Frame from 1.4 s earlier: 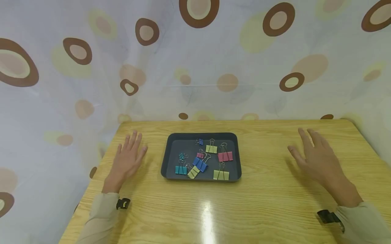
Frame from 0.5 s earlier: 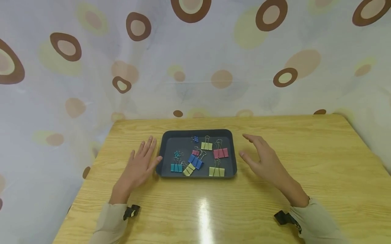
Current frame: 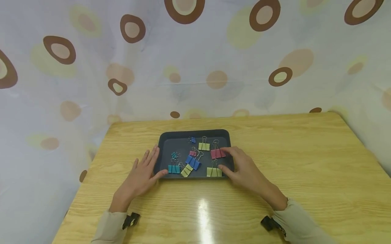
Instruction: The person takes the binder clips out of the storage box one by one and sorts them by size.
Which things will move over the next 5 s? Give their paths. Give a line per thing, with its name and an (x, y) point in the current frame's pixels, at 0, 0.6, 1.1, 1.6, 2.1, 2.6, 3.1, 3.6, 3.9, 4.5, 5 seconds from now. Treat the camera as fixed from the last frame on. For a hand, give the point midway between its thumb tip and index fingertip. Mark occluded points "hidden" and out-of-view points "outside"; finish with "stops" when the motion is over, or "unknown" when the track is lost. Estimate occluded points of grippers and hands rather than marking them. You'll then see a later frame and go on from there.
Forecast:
large yellow binder clip: (214, 172) (214, 172) (214, 172) (213, 172) (213, 170) (213, 166) (223, 149) (240, 133) (243, 134) stops
right hand: (223, 156) (217, 162) (217, 164) (215, 169) (214, 169) (216, 161) (226, 146) (242, 130) (246, 130) stops

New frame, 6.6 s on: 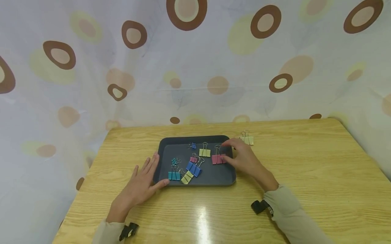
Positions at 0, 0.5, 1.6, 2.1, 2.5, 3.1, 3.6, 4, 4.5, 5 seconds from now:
large pink binder clip: (219, 159) (218, 159) (216, 160) (223, 152) (236, 146) (257, 137) (266, 139) (268, 140) stops
right hand: (225, 151) (220, 156) (219, 157) (225, 150) (238, 144) (259, 135) (268, 136) (272, 136) stops

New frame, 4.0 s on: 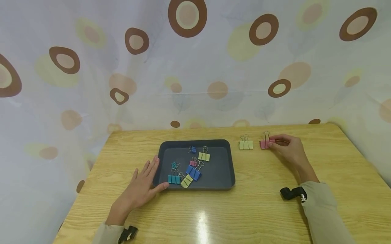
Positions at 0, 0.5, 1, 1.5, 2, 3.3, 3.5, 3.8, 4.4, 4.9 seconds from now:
right hand: (271, 140) (271, 140) (273, 139) (271, 135) (258, 135) (213, 153) (212, 152) (210, 154) (210, 154) (212, 151)

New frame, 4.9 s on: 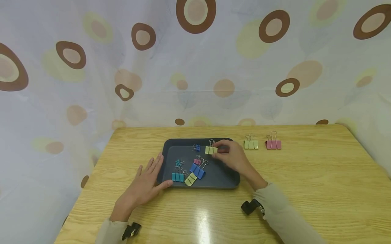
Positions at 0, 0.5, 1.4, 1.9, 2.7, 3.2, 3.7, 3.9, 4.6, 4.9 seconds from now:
medium yellow binder clip: (211, 150) (222, 150) (246, 157) (253, 161) stops
right hand: (217, 150) (227, 150) (250, 155) (258, 158) (260, 158) (261, 149) (243, 156) (232, 161) (209, 170) (204, 171)

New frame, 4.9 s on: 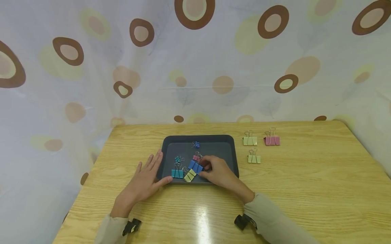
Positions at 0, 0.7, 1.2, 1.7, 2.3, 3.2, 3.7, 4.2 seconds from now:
large blue binder clip: (196, 167) (196, 166) (199, 162) (208, 158) (221, 153) (257, 138) (279, 133) (291, 134)
right hand: (204, 168) (202, 166) (206, 160) (215, 155) (228, 150) (262, 136) (284, 132) (296, 132)

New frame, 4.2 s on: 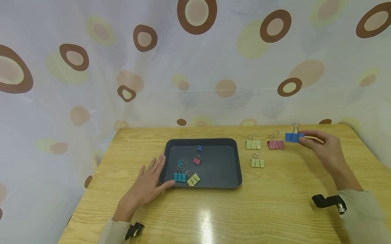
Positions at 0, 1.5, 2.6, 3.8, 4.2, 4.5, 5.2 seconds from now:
right hand: (300, 136) (301, 139) (283, 143) (233, 154) (217, 158) (209, 164) (200, 175)

